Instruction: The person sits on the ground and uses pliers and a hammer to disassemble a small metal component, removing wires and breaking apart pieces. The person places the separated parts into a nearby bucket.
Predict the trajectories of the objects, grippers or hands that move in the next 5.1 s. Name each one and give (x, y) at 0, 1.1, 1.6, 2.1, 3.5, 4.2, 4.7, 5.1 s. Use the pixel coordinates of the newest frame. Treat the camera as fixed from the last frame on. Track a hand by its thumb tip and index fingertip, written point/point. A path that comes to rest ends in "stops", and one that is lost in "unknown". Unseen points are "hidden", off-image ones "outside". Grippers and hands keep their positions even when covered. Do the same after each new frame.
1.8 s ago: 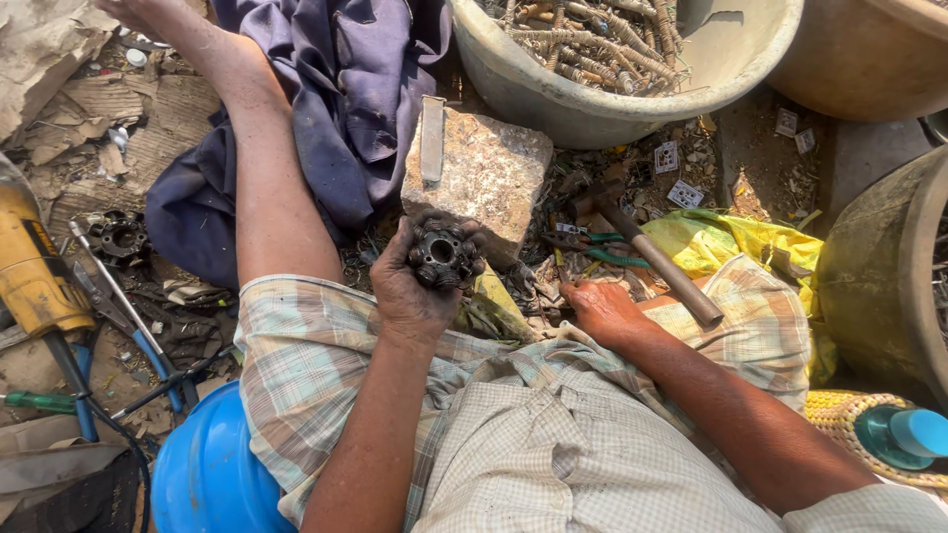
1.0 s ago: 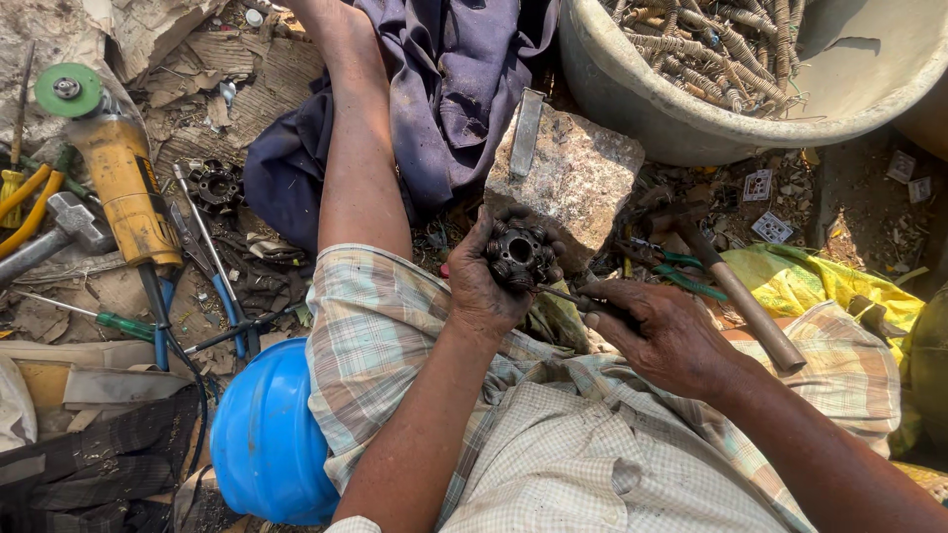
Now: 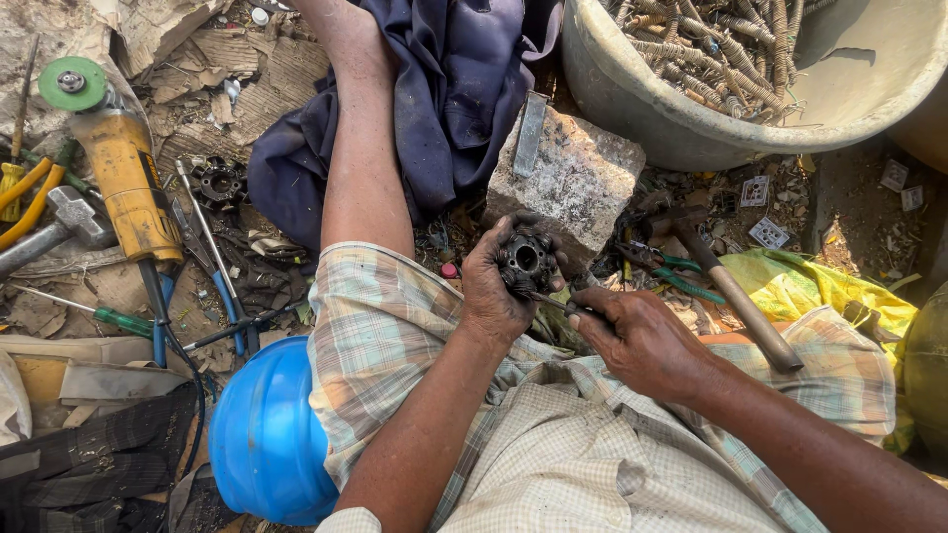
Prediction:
round black motor stator: (526, 261) (499, 242) (519, 251) (505, 252) (485, 229) (493, 228) (515, 244) (505, 236)
dark pointed metal chisel: (575, 309) (531, 297) (571, 286) (541, 305) (520, 273) (554, 278) (560, 278) (541, 285)
left hand: (504, 220)/(529, 217) (471, 212)/(488, 208) (499, 213)/(525, 208) (485, 212)/(502, 207) (445, 209)/(470, 196) (452, 196)/(485, 177) (491, 202)/(521, 181) (477, 200)/(500, 188)
right hand: (573, 320)/(575, 305) (539, 314)/(546, 300) (561, 298)/(568, 295) (541, 314)/(545, 297) (518, 280)/(516, 279) (553, 294)/(564, 281) (558, 288)/(576, 292) (537, 294)/(553, 288)

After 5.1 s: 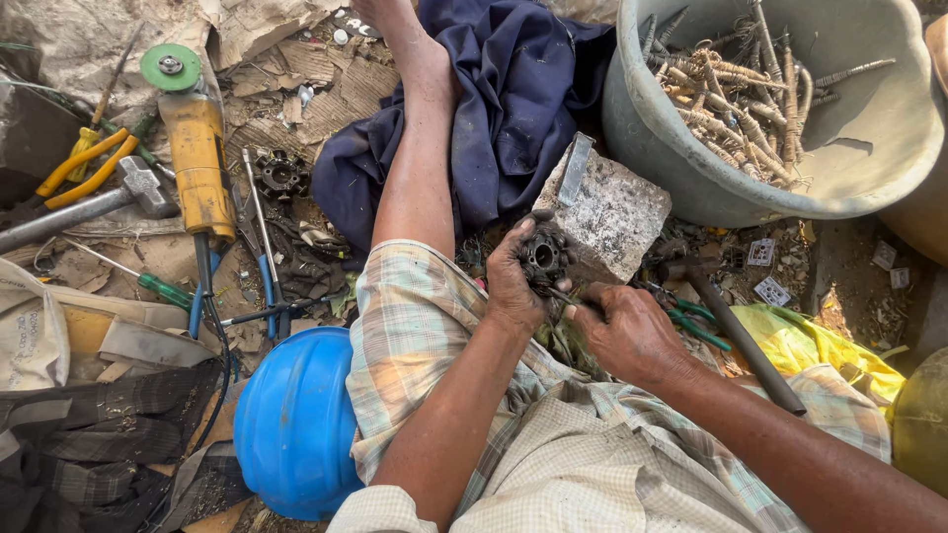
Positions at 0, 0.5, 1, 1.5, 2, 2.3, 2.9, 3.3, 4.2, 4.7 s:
round black motor stator: (544, 256) (523, 245) (520, 242) (529, 246) (541, 251) (546, 252) (546, 257) (555, 257) (551, 261) (549, 262)
dark pointed metal chisel: (575, 303) (555, 292) (551, 283) (559, 287) (571, 281) (539, 281) (541, 289) (546, 291) (546, 300) (546, 300)
left hand: (523, 219)/(545, 212) (497, 213)/(517, 209) (488, 217)/(510, 213) (497, 220)/(523, 213) (513, 217)/(540, 211) (525, 220)/(551, 215) (531, 228)/(554, 224) (537, 234)/(554, 237) (533, 234)/(550, 235) (530, 238)/(544, 233)
right hand: (572, 310)/(584, 309) (555, 304)/(566, 300) (544, 292)/(550, 290) (563, 301)/(562, 310) (569, 289)/(565, 261) (562, 293)/(558, 273) (572, 300)/(572, 287) (576, 304)/(580, 285) (574, 310)/(576, 292) (573, 312)/(577, 292)

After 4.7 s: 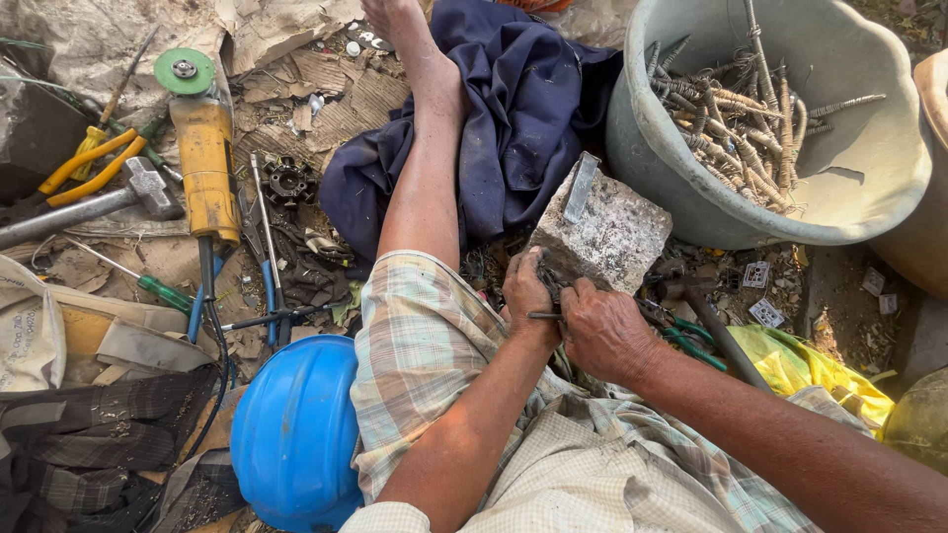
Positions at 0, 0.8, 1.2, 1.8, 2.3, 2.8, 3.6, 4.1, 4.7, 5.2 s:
round black motor stator: (551, 278) (552, 281) (604, 316) outside outside outside outside outside outside outside
dark pointed metal chisel: (547, 315) (554, 310) (686, 381) outside outside outside outside outside outside outside
left hand: (533, 254)/(546, 249) (535, 252)/(549, 254) (608, 272)/(635, 282) outside outside outside outside outside outside outside
right hand: (574, 328)/(578, 309) (575, 323)/(590, 313) (656, 380)/(662, 388) outside outside outside outside outside outside outside

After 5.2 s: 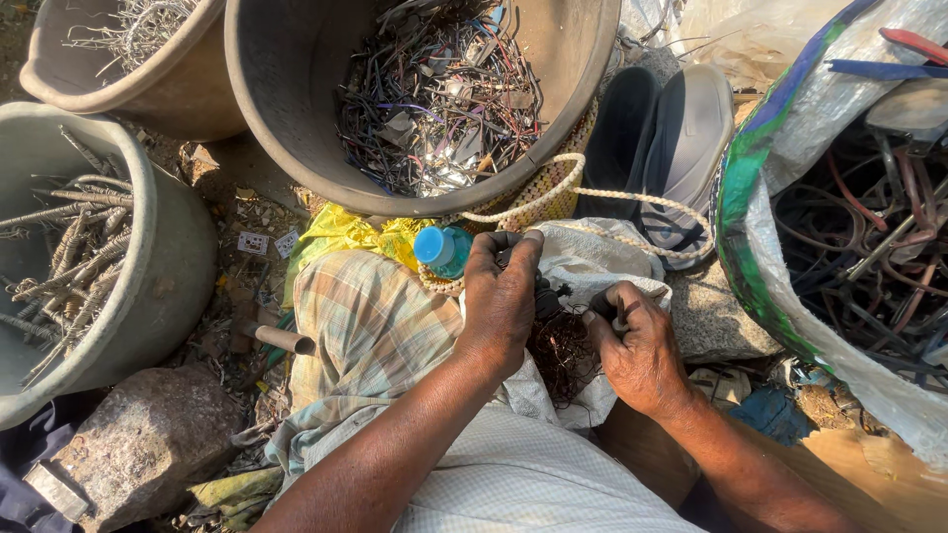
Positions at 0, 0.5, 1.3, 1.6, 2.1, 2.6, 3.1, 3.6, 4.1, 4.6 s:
round black motor stator: (533, 289) (528, 295) (538, 305) (541, 312) (542, 313) (475, 276) (352, 301) (217, 420) (165, 492) (158, 524)
dark pointed metal chisel: (616, 320) (598, 342) (596, 336) (600, 385) (595, 394) hidden hidden hidden (460, 378) (391, 367)
left hand: (534, 234)/(528, 240) (519, 238)/(522, 248) (530, 253)/(542, 256) (534, 261)/(549, 263) (509, 252)/(522, 259) (444, 228)/(458, 235) (297, 246)/(342, 260) (133, 391)/(213, 364) (93, 495)/(141, 462) (108, 522)/(125, 510)
right hand: (586, 321)/(601, 322) (574, 358)/(598, 349) (568, 349)/(577, 324) (575, 348)/(584, 328) (574, 358)/(586, 313) (568, 393)/(577, 363) (585, 341)/(581, 330) (597, 322)/(605, 313) (427, 351)/(419, 339) (357, 365)/(368, 354)

